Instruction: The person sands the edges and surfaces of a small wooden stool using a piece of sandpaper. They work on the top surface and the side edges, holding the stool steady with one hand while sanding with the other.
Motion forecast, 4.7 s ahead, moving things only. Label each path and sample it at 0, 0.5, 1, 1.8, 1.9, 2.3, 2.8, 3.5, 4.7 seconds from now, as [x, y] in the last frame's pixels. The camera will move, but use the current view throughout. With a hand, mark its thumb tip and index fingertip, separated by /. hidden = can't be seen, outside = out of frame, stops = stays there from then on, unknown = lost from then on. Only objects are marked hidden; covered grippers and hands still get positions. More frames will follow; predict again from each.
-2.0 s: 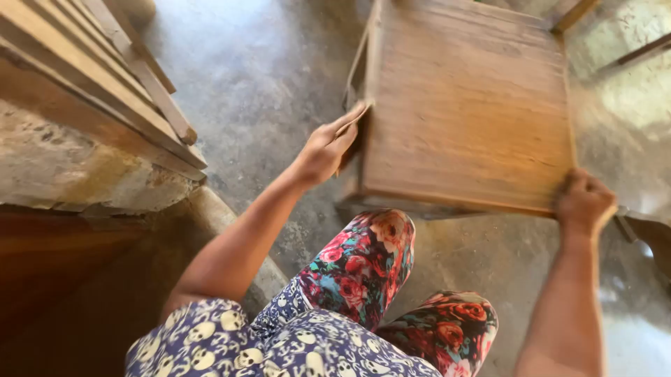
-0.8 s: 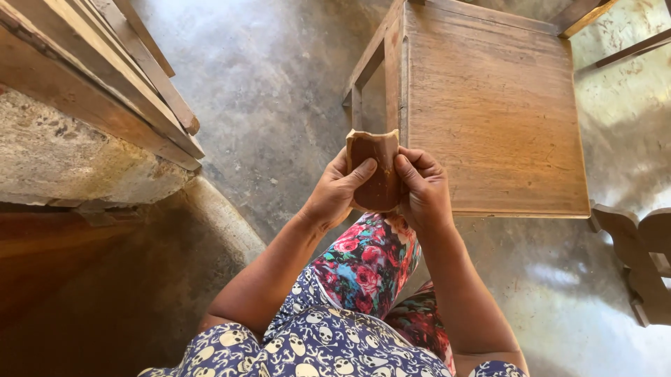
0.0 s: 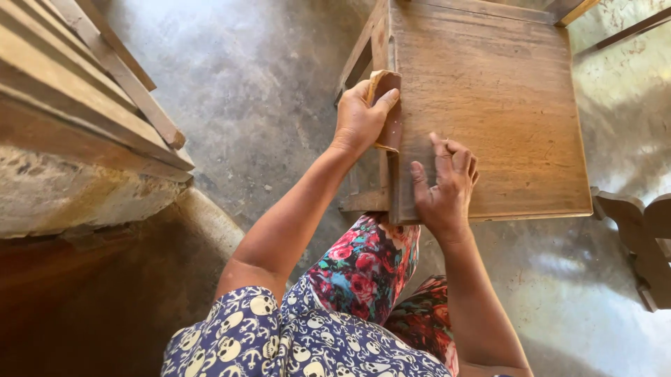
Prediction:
wooden chair: [482, 110] [495, 102] [495, 104] [495, 105] [494, 105] [492, 110] [494, 115] [487, 110] [487, 110]
piece of brown sandpaper: [386, 112] [390, 97] [378, 84] [374, 86] [374, 91] [369, 91] [380, 95] [339, 134] [363, 176]
left hand: [398, 92]/[392, 93] [399, 76]/[387, 76] [385, 71]/[379, 60] [392, 81]/[381, 58] [391, 101]/[380, 72] [371, 84]/[374, 63] [392, 78]/[383, 69] [348, 83]/[388, 111] [362, 177]/[357, 170]
right hand: [410, 163]/[431, 135] [407, 161]/[425, 131] [410, 164]/[426, 135] [412, 162]/[426, 135] [413, 162]/[426, 134] [413, 163]/[426, 136] [413, 166]/[426, 139] [390, 176]/[403, 147] [381, 178]/[394, 174]

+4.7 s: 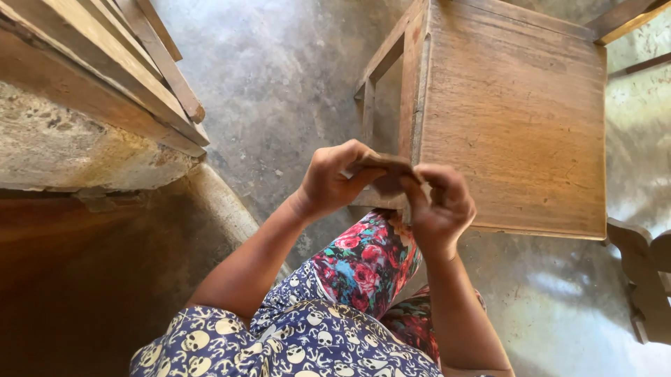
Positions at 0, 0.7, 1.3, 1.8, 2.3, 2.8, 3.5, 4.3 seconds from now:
piece of brown sandpaper: [386, 171] [380, 170] [375, 179] [399, 174] [394, 192] [392, 174] [393, 165] [412, 125]
left hand: [384, 172]/[380, 164] [367, 140]/[401, 120] [355, 204]/[392, 175] [407, 197]/[393, 166] [411, 167]/[405, 152] [404, 158]/[400, 148] [412, 127]/[406, 127] [429, 80]/[414, 88]
right hand: [403, 175]/[417, 173] [408, 168]/[412, 153] [393, 173]/[402, 173] [410, 189]/[410, 190] [442, 190]/[435, 173] [400, 186]/[396, 188] [447, 172]/[445, 161] [438, 173]/[439, 157]

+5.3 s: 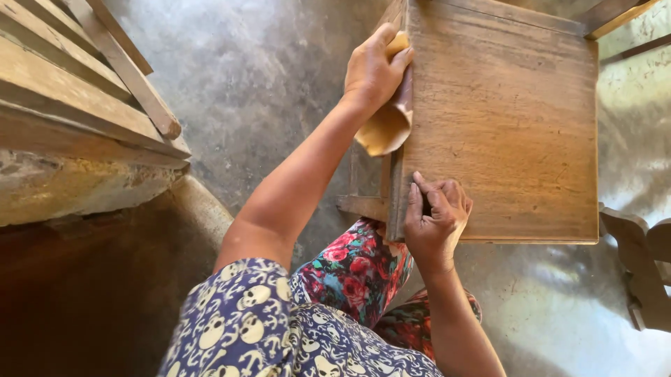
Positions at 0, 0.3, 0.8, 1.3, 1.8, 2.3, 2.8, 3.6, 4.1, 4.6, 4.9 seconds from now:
wooden chair: [500, 126] [496, 132] [494, 156] [503, 170] [508, 170] [508, 153] [499, 158] [496, 156] [495, 152] [489, 146] [486, 139]
piece of brown sandpaper: [392, 101] [370, 121] [371, 249] [375, 258] [377, 233] [396, 135] [390, 178] [380, 238] [373, 256] [381, 189] [382, 166]
left hand: [408, 54]/[396, 48] [376, 76]/[367, 71] [390, 211]/[387, 209] [390, 215]/[378, 212] [394, 190]/[383, 187] [414, 93]/[399, 83] [413, 137]/[404, 129] [404, 193]/[390, 191] [390, 213]/[381, 210] [405, 145]/[396, 139] [406, 121]/[397, 112]
right hand: [413, 189]/[415, 177] [417, 190]/[414, 182] [416, 191]/[413, 183] [420, 196]/[416, 188] [415, 203]/[413, 194] [418, 200]/[417, 188] [415, 197]/[413, 188] [417, 193]/[414, 185] stops

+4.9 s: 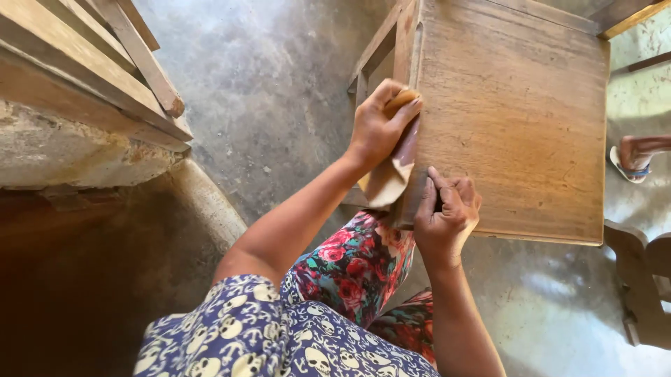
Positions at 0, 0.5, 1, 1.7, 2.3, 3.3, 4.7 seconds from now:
wooden chair: [512, 124] [501, 108] [503, 104] [505, 103] [499, 106] [495, 130] [498, 130]
piece of brown sandpaper: [396, 150] [398, 98] [402, 86] [417, 56] [409, 115] [383, 189] [382, 192]
left hand: [426, 104]/[418, 94] [416, 53]/[407, 52] [419, 37]/[412, 36] [431, 4]/[422, 6] [437, 67]/[425, 61] [415, 142]/[403, 140] [415, 150]/[399, 143]

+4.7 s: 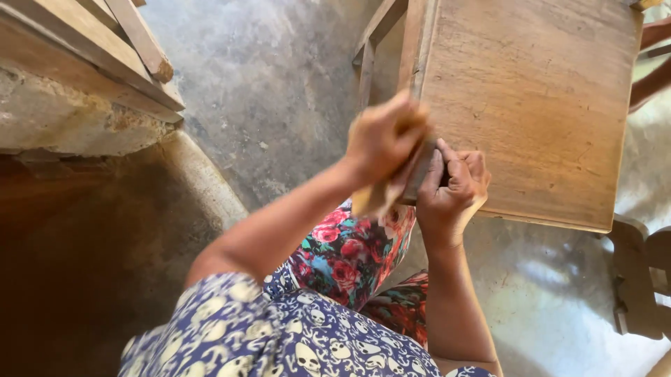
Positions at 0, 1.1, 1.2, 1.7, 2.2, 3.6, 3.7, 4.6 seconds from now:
wooden chair: [526, 105] [530, 82] [532, 79] [525, 74] [519, 71] [519, 59] [521, 61] [530, 67]
piece of brown sandpaper: [391, 173] [428, 47] [423, 46] [429, 40] [429, 28] [419, 53] [433, 17] [431, 25]
left hand: [429, 127]/[412, 118] outside outside outside outside outside outside outside

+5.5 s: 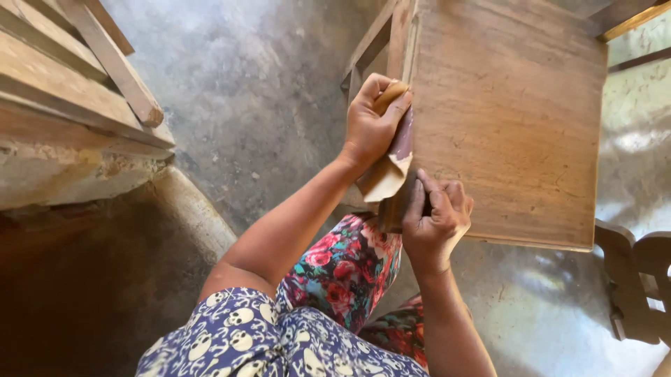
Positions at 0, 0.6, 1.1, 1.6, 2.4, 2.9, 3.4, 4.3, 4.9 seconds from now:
wooden chair: [503, 124] [512, 132] [514, 133] [502, 144] [497, 140] [489, 137] [474, 121] [470, 93] [474, 84]
piece of brown sandpaper: [393, 147] [384, 119] [377, 157] [285, 186] [382, 195] [365, 220] [392, 132] [402, 90] [416, 40]
left hand: [408, 96]/[402, 89] [400, 71]/[392, 71] [407, 105]/[390, 100] [281, 134]/[268, 134] [410, 148]/[402, 140] [393, 178]/[384, 172] [412, 84]/[401, 71] [409, 39]/[405, 39] outside
right hand: [417, 180]/[417, 170] [423, 187]/[422, 173] [411, 177]/[417, 153] [332, 224]/[325, 214] [444, 186]/[442, 177] [445, 184]/[439, 174] [448, 190]/[442, 177] [449, 190]/[446, 170] [452, 190]/[449, 170]

